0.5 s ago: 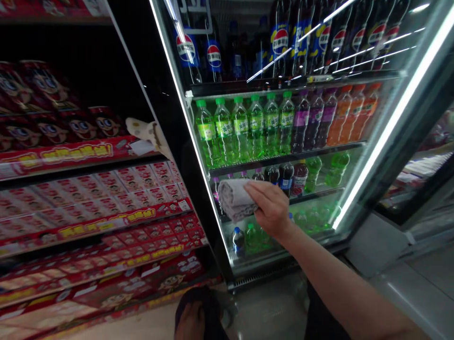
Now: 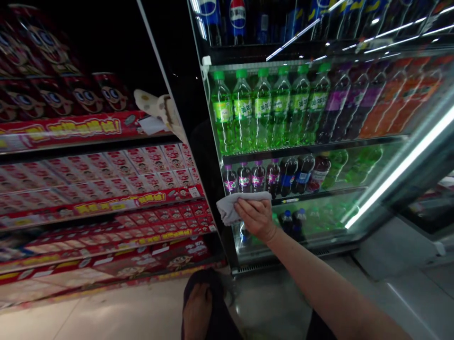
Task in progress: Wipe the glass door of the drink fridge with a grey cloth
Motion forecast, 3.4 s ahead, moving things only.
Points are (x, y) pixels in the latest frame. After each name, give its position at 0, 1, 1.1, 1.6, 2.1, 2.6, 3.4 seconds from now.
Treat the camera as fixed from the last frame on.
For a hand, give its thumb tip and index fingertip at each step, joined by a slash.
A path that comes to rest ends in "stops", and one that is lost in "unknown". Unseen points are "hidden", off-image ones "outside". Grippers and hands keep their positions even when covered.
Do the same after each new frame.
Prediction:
grey cloth: (238, 205) (232, 210) (242, 175) (228, 232) (249, 258) (280, 255) (277, 229)
left hand: (205, 291)/(209, 288) (202, 296)/(207, 291) (204, 295)/(208, 290) (206, 292)/(209, 289) (204, 293)/(208, 291) (208, 288)/(212, 287) (219, 278)/(221, 279)
right hand: (244, 212)/(234, 207) (254, 210)/(239, 202) (261, 186)/(247, 170) (231, 237)/(225, 231) (251, 258)/(248, 259) (296, 260)/(283, 247) (283, 233)/(276, 228)

